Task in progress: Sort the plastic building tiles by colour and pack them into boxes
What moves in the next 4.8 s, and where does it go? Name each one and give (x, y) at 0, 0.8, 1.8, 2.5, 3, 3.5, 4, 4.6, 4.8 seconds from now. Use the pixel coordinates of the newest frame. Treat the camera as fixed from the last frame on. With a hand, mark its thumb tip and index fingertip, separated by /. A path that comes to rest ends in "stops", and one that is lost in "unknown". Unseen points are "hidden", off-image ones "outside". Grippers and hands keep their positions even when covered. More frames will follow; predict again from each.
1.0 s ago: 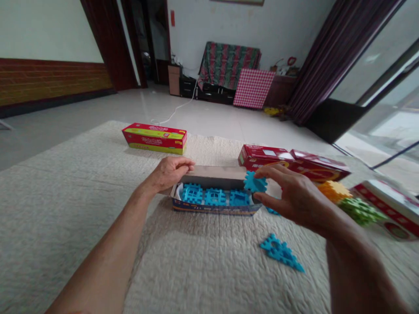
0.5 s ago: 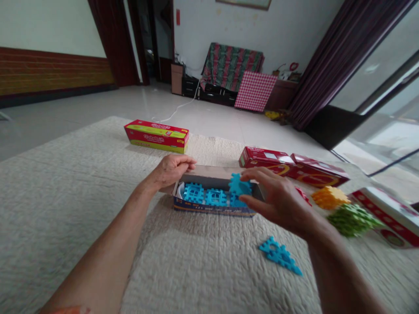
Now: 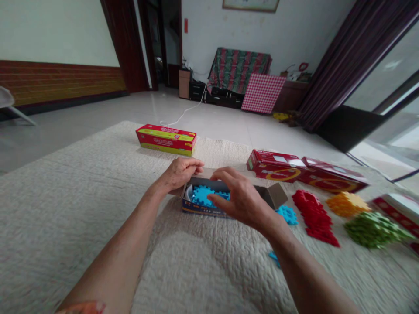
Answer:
blue square window tile: (286, 214) (286, 214) (292, 188) (226, 198) (225, 200) stops
solid blue square tile: hidden hidden (287, 215) (287, 215) (287, 215) (287, 215) (285, 217) (287, 221) (300, 195)
right hand: (214, 194)/(212, 184) (288, 189)/(284, 193) (297, 200)/(290, 188) (236, 203)/(229, 192) (222, 194)/(217, 199) (295, 208)/(291, 203) (293, 223)/(288, 213) (294, 227)/(288, 215) (298, 205)/(294, 190)

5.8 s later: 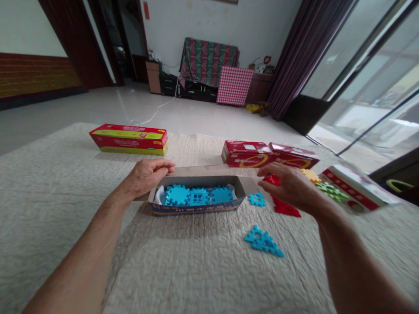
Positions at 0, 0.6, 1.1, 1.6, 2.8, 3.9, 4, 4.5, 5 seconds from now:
blue square window tile: (257, 200) (257, 199) (250, 178) (201, 192) (199, 195) stops
blue triangular tile: (254, 235) (254, 235) (254, 235) (254, 235) (255, 235) (176, 192) stops
blue triangular tile: (268, 245) (268, 245) (268, 245) (268, 245) (268, 245) (268, 245) (268, 245) (268, 245) (249, 223)
right hand: (259, 182)/(256, 178) (259, 204)/(254, 198) (252, 187)/(249, 176) (208, 196)/(199, 187) (274, 250)/(263, 244) (182, 193)/(171, 182) (188, 190)/(182, 181) (263, 242)/(247, 225) (250, 228)/(239, 217)

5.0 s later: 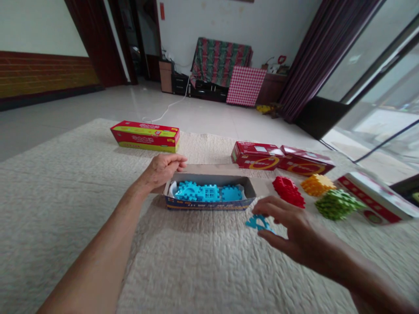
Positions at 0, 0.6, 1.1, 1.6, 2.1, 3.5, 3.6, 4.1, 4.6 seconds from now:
blue triangular tile: (260, 223) (209, 188) (209, 190) (209, 190) (209, 190) hidden hidden hidden hidden
left hand: (181, 164)/(187, 163) (180, 164)/(188, 162) (179, 163)/(187, 161) (159, 157)/(161, 152) (154, 167)/(155, 156) unknown
right hand: (260, 228)/(250, 217) (215, 188)/(209, 182) (220, 180)/(219, 174) (253, 166)/(249, 165) (265, 172)/(259, 166) (254, 190)/(252, 177) (254, 193)/(251, 179) (266, 207)/(254, 192) (258, 206)/(253, 195)

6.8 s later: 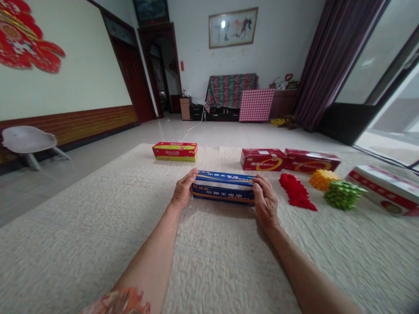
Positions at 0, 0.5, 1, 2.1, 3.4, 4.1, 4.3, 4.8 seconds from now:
blue cardboard box: (224, 187) (224, 187) (224, 187) (227, 185) (219, 159) (220, 154) (217, 153) (217, 153)
left hand: (196, 175)/(197, 172) (194, 176)/(197, 171) (195, 180)/(199, 173) (199, 178)/(201, 176) (214, 166)/(218, 154) (221, 159)/(225, 149) (247, 161)/(253, 155) (251, 159)/(253, 161)
right hand: (257, 185)/(252, 180) (258, 185)/(253, 179) (257, 187)/(252, 183) (250, 190)/(256, 177) (241, 188)/(240, 186) (260, 183)/(256, 179) (266, 179)/(261, 172) (267, 178)/(262, 168)

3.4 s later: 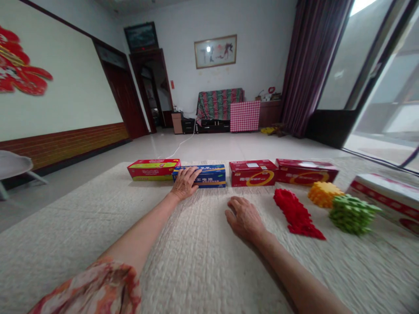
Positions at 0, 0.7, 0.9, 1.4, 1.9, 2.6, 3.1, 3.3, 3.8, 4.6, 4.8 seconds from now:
dark red cardboard box: (253, 173) (253, 173) (253, 174) (251, 176) (250, 212) (255, 221) (254, 221) (256, 222) (254, 216) stops
left hand: (196, 185)/(201, 170) (205, 175)/(209, 163) (234, 176)/(240, 169) (237, 175)/(241, 176) (233, 220)/(239, 223) (234, 230)/(239, 230) (234, 230)/(239, 229) (233, 230)/(239, 229) (235, 232)/(240, 231) (239, 209)/(247, 203) (236, 207)/(249, 201)
right hand: (228, 212)/(227, 209) (250, 203)/(245, 199) (256, 199)/(250, 190) (256, 198)/(249, 186) (272, 218)/(264, 208) (275, 227)/(263, 217) (276, 218)/(265, 215) (279, 210)/(271, 208) (277, 184)/(281, 184) (276, 206)/(270, 193) (286, 199)/(276, 185)

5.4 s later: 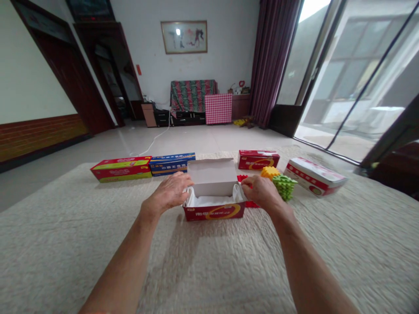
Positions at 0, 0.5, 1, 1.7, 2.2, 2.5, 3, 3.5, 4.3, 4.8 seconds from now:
dark red cardboard box: (214, 199) (211, 198) (212, 197) (210, 196) (209, 197) (208, 199) (208, 200) (205, 201) (201, 194) (200, 194)
red square window tile: hidden hidden hidden hidden (253, 198) (253, 198) (250, 203) (253, 201) (254, 196) (257, 189)
left hand: (186, 191)/(194, 187) (191, 186)/(200, 184) (213, 192)/(223, 184) (198, 188)/(204, 179) (199, 187)/(205, 180) (200, 180)/(205, 180) (200, 183)/(206, 181) (196, 181)/(201, 180) (188, 175)/(192, 175) (188, 176)/(194, 178)
right hand: (245, 185)/(243, 190) (239, 189)/(235, 185) (237, 189)/(233, 182) (237, 187)/(232, 182) (259, 188)/(256, 187) (258, 202)/(251, 197) (252, 200)/(256, 209) (259, 195)/(256, 196) (246, 196)/(253, 187) (250, 194)/(255, 184)

